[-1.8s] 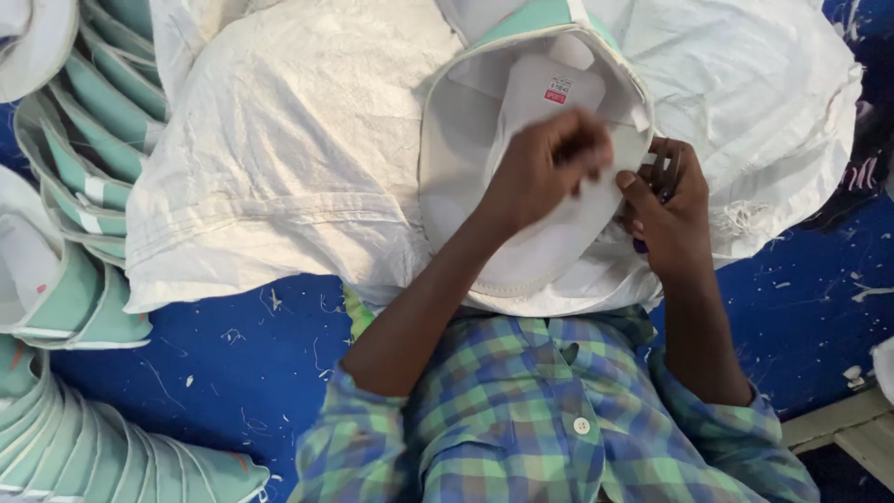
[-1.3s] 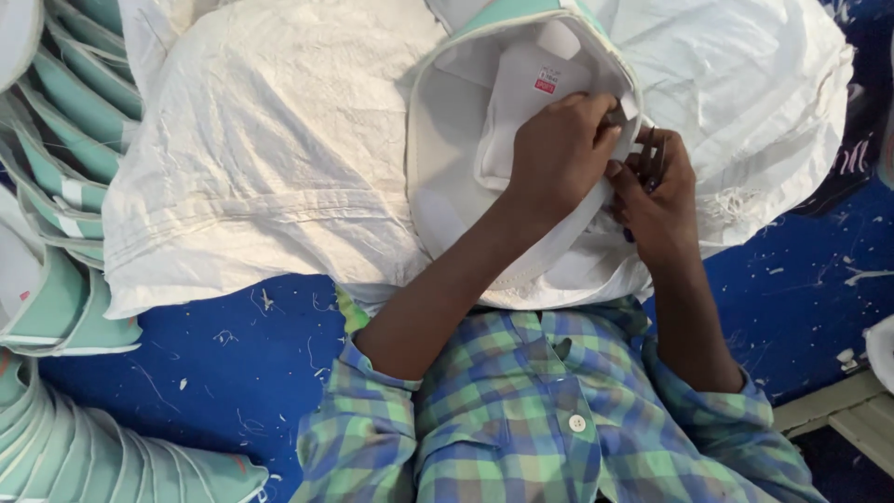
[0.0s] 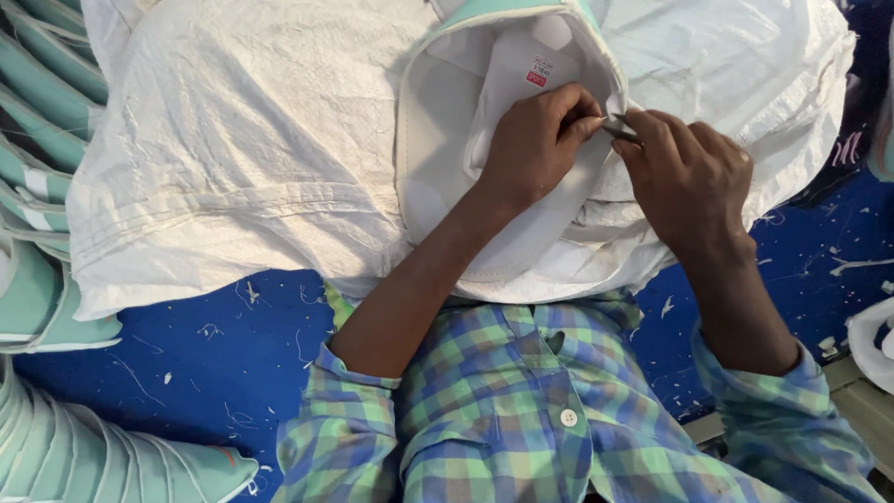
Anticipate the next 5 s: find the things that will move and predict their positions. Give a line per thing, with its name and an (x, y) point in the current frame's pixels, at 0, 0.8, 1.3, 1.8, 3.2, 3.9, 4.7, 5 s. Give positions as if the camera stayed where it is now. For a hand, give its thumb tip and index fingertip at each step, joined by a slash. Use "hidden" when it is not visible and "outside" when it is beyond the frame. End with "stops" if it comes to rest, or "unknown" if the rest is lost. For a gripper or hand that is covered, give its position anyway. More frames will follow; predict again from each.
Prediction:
mint and white shoe upper: (503, 133) (502, 133) (500, 130) (556, 111) (532, 76) (531, 63) (547, 73) (536, 74)
thread snips with purple handle: (623, 130) (669, 125) (672, 124) (726, 105) (696, 119) (600, 121) (616, 109) (598, 93)
left hand: (601, 121)/(592, 117) (582, 123)/(585, 119) (595, 152)/(589, 144) outside (376, 79)/(440, 43) (410, 96)/(478, 51) (502, 124)/(525, 91) (467, 85)/(514, 67)
right hand: (613, 137)/(639, 123) (623, 138)/(662, 73) (621, 126)/(648, 73) (681, 75)/(697, 58) (641, 98)/(690, 49) (538, 124)/(557, 87) (567, 96)/(584, 91) (560, 89)/(591, 41)

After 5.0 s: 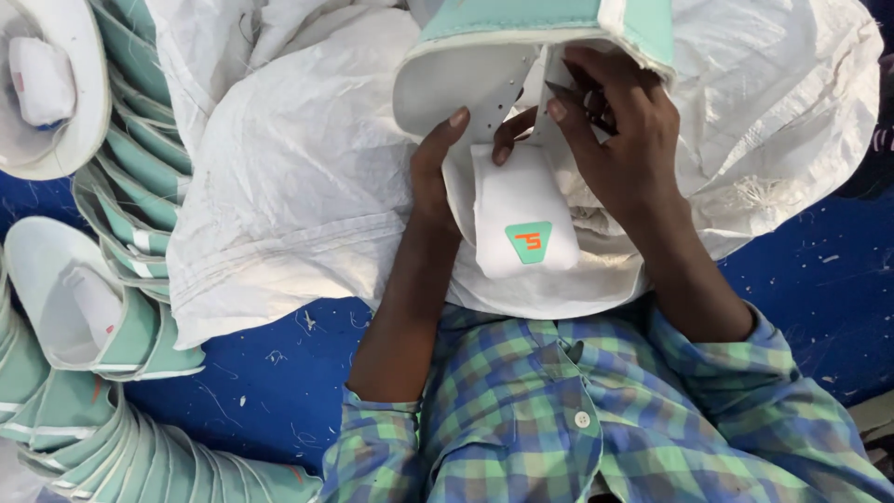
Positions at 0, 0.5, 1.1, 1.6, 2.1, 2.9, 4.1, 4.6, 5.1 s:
mint and white shoe upper: (528, 98) (537, 108) (551, 109) (543, 108) (577, 95) (531, 106) (533, 106) (516, 103) (513, 105)
thread snips with purple handle: (590, 106) (581, 93) (600, 91) (596, 103) (594, 95) (592, 83) hidden hidden (742, 143)
left hand: (465, 118)/(511, 92) (482, 128)/(535, 108) (514, 154)/(542, 124) (500, 138)/(533, 129) (540, 187)/(541, 157) (481, 135)/(527, 107) (480, 128)/(518, 120) (482, 141)/(521, 105) (494, 146)/(509, 96)
right hand: (554, 108)/(574, 62) (555, 98)/(578, 77) (571, 99)/(584, 85) (582, 108)/(610, 84) (599, 88)/(601, 68) (550, 95)/(576, 39) (803, 67)/(808, 80) (572, 49)/(573, 48) (685, 119)/(694, 97)

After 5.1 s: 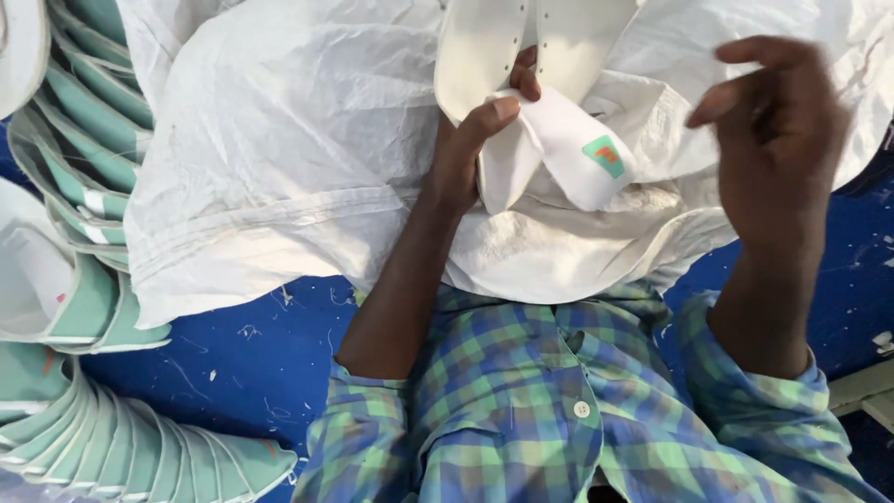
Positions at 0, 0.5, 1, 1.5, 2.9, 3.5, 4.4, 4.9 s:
mint and white shoe upper: (528, 70) (511, 76) (517, 71) (534, 87) (522, 81) (532, 79) (524, 79) (535, 72)
thread snips with purple handle: (768, 119) (589, 172) (574, 163) (544, 154) (502, 141) (601, 127) (647, 151) (643, 154)
left hand: (506, 113)/(523, 61) (479, 125)/(381, 66) (504, 176)/(495, 147) (507, 195)/(509, 157) (473, 146)/(467, 144) (501, 161)/(476, 122) (481, 186)/(474, 119) (561, 191)/(557, 113)
right hand: (709, 92)/(722, 67) (541, 210)/(551, 122) (550, 176)/(541, 132) (523, 168)/(542, 139) (503, 154)/(517, 131) (561, 120)/(575, 97) (607, 149)/(637, 107) (617, 117)/(630, 77)

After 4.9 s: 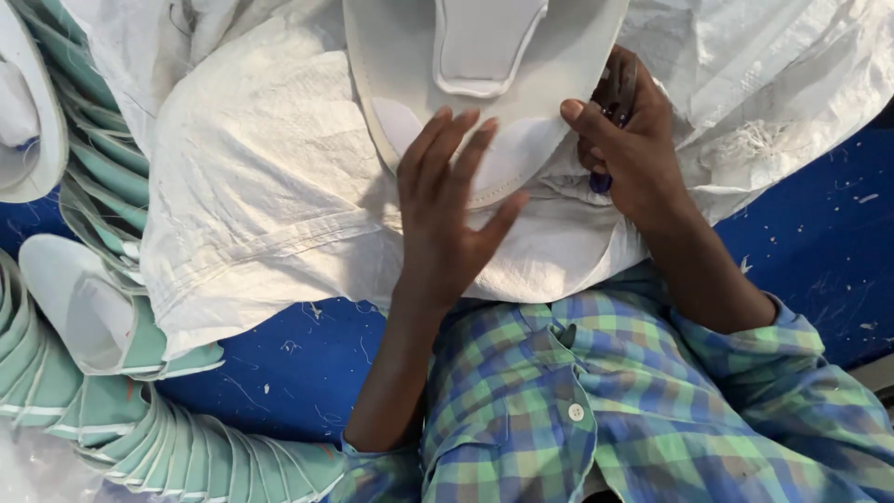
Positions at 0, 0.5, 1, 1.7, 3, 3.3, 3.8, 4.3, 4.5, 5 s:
mint and white shoe upper: (482, 77) (536, 78) (520, 94) (605, 80) (594, 92) (586, 77) (592, 80) (601, 91) (582, 88) (435, 68)
thread snips with purple handle: (609, 137) (702, 122) (653, 135) (749, 102) (759, 101) (744, 110) (760, 108) (729, 112) (715, 103) (762, 80)
left hand: (525, 193)/(489, 123) (444, 152)/(461, 119) (468, 168)/(468, 132) (401, 149)/(416, 133) (477, 146)/(450, 69) (452, 119)/(428, 64) (468, 126)/(477, 102) (303, 109)/(169, 76) (335, 114)/(236, 55) (381, 126)/(383, 90)
right hand: (573, 106)/(582, 60) (639, 112)/(683, 36) (645, 97)/(629, 85) (704, 84)/(742, 26) (704, 108)/(736, 25) (689, 114)/(721, 32) (702, 81)/(726, 43) (652, 105)/(681, 77) (664, 87)/(669, 55) (727, 42)/outside

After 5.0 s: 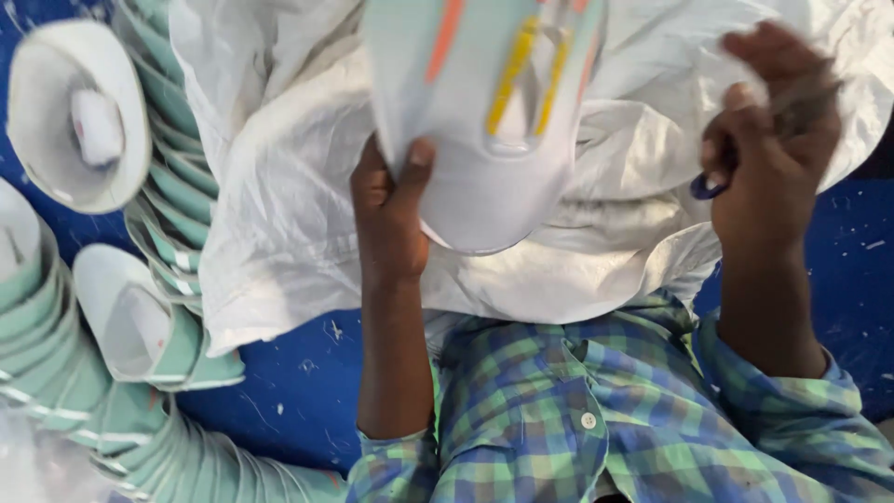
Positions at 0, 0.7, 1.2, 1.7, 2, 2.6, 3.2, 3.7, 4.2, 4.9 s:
mint and white shoe upper: (486, 105) (619, 87) (515, 96) (593, 102) (638, 207) hidden hidden hidden hidden hidden
mint and white shoe upper: hidden hidden hidden outside outside outside outside outside (733, 105) (853, 63)
thread snips with purple handle: (768, 126) (724, 126) (691, 141) hidden hidden hidden hidden hidden hidden hidden
left hand: (437, 149)/(440, 121) (520, 189)/(414, 106) (474, 213)/(457, 143) (483, 190)/(477, 120) (428, 114)/(425, 74) (438, 123)/(441, 87) (438, 131)/(443, 96) (456, 135)/(462, 97) (596, 119)/outside (122, 128)/(102, 121)
right hand: (736, 94)/(764, 36) (643, 126)/(695, 55) (643, 121)/(666, 78) (701, 141)/(700, 90) (739, 187)/(725, 149) outside outside outside outside outside

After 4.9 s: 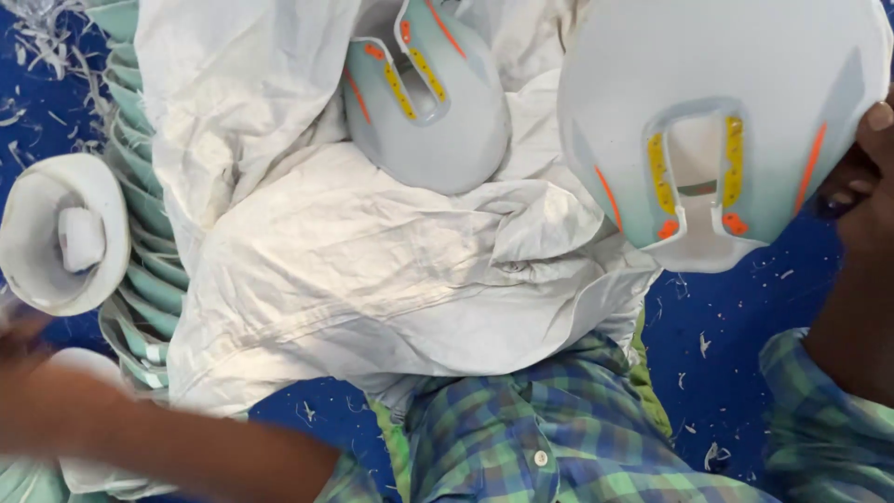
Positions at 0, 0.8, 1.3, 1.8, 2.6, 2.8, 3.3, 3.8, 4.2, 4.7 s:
mint and white shoe upper: (712, 126) (672, 122) hidden hidden (492, 157) (486, 168) (464, 190) (465, 195) (463, 198) (656, 149)
thread snips with purple handle: hidden hidden hidden hidden (602, 216) (589, 239) (574, 239) (575, 246) (573, 257) hidden
left hand: (109, 228)/(91, 224) (537, 138)/(467, 45) (455, 83)/(454, 72) (193, 204)/(208, 162) (426, 246)/(415, 186) (421, 241)/(445, 205) (411, 239)/(434, 203) (406, 235)/(425, 204) (407, 233)/(424, 204) (433, 214)/(459, 180)
right hand: (855, 110)/(812, 119) (814, 119)/(796, 136) unknown

